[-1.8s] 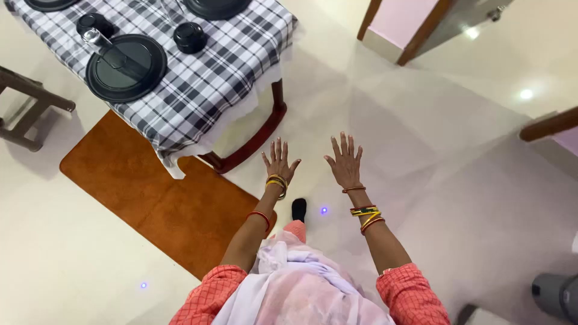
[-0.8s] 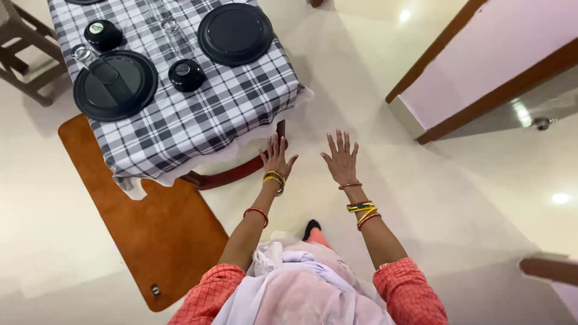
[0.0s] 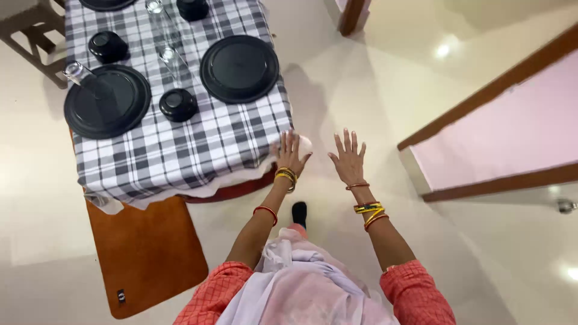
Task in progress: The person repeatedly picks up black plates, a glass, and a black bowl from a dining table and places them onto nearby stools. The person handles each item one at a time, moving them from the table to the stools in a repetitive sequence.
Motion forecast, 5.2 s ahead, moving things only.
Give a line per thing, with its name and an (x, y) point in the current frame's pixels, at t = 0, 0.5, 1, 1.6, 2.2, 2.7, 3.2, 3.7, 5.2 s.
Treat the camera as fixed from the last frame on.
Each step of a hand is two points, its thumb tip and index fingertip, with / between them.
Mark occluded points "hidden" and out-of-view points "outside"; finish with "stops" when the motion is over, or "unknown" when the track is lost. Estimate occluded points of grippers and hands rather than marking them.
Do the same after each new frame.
left hand: (311, 154)/(297, 134) (310, 109)/(293, 91) (307, 86)/(285, 76) (292, 75)/(269, 73) (258, 52)/(236, 56) (242, 58)/(224, 69) (246, 76)/(237, 94) (236, 89)/(233, 110) (228, 101)/(235, 118)
right hand: (329, 154)/(336, 134) (328, 106)/(333, 85) (326, 77)/(324, 57) (311, 59)/(304, 38) (274, 35)/(261, 18) (255, 32)/(238, 19) (251, 35)/(233, 27) (242, 42)/(225, 35) (232, 47)/(222, 42)

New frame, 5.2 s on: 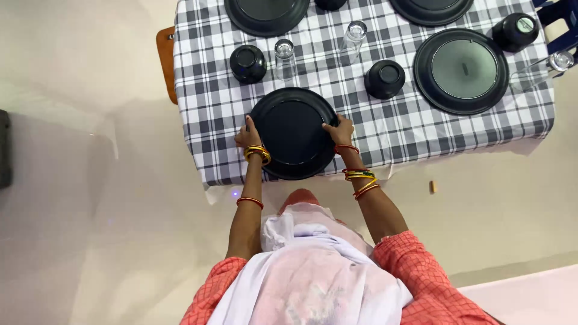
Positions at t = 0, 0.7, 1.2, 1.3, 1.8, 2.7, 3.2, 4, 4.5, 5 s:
round black plate: (293, 133) (306, 118) (336, 107) (344, 106) (414, 127) (546, 186) outside outside outside outside
left hand: (248, 116)/(246, 125) (263, 107)/(258, 112) (280, 95)/(284, 102) (285, 92)/(289, 100) (340, 106)/(346, 113) (460, 158)/(464, 132) (512, 148)/(517, 123) outside outside outside
right hand: (323, 126)/(336, 115) (345, 110)/(352, 101) (402, 103)/(391, 112) (413, 105)/(400, 112) (501, 134)/(483, 133) outside outside outside outside outside

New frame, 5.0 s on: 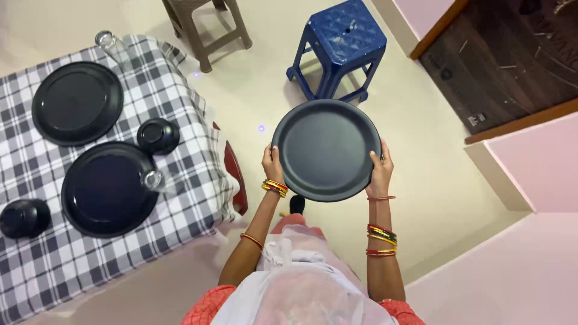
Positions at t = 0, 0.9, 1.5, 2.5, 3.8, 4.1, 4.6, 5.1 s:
round black plate: (326, 150) (357, 62) (357, 43) (347, 34) (344, 29) stops
left hand: (275, 147)/(278, 143) (311, 70)/(309, 69) (318, 49)/(317, 48) (324, 42)/(315, 47) (316, 40)/(299, 48) (293, 60)/(278, 71) (251, 78)/(236, 89) (221, 61)/(207, 74)
right hand: (371, 152)/(378, 137) (399, 48)/(402, 37) (394, 34)/(395, 25) (370, 21)/(369, 14) (333, 9)/outside (299, 25)/(290, 11) (255, 51)/(242, 38) (226, 35)/(212, 23)

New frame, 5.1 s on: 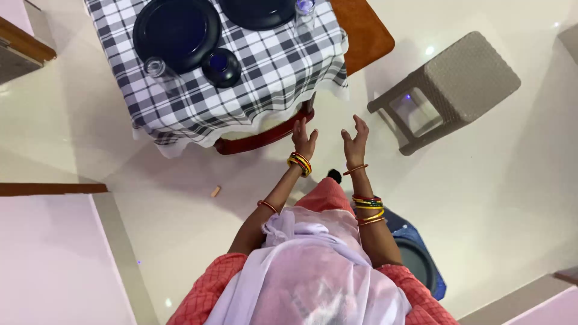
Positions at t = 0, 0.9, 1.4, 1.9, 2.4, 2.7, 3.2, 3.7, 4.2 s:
left hand: (318, 128)/(304, 113) (362, 33)/(346, 24) outside outside outside outside/(267, 6) (271, 24)/(275, 46) (271, 28)/(277, 49) (272, 31)/(279, 48)
right hand: (343, 132)/(355, 116) (379, 34)/(386, 15) outside outside outside outside outside outside outside

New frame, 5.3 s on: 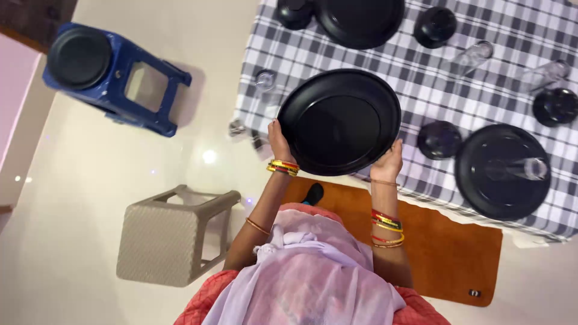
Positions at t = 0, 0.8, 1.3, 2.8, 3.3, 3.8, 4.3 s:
round black plate: (339, 122) (313, 179) (393, 237) outside outside outside outside
left hand: (274, 121)/(283, 121) (241, 174)/(251, 171) (320, 200)/(330, 198) outside outside outside outside
right hand: (401, 141)/(389, 133) (377, 188)/(372, 176) (462, 253)/(452, 249) outside outside outside outside

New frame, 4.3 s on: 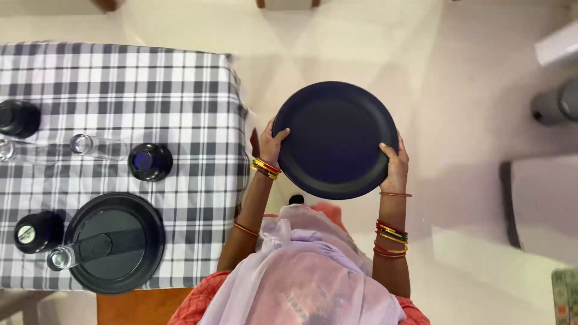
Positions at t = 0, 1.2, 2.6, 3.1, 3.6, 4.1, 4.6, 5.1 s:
round black plate: (335, 140) outside outside outside outside outside outside outside
left hand: (288, 130)/(284, 115) outside outside outside outside outside outside outside
right hand: (381, 144)/(389, 126) outside outside outside outside outside outside outside

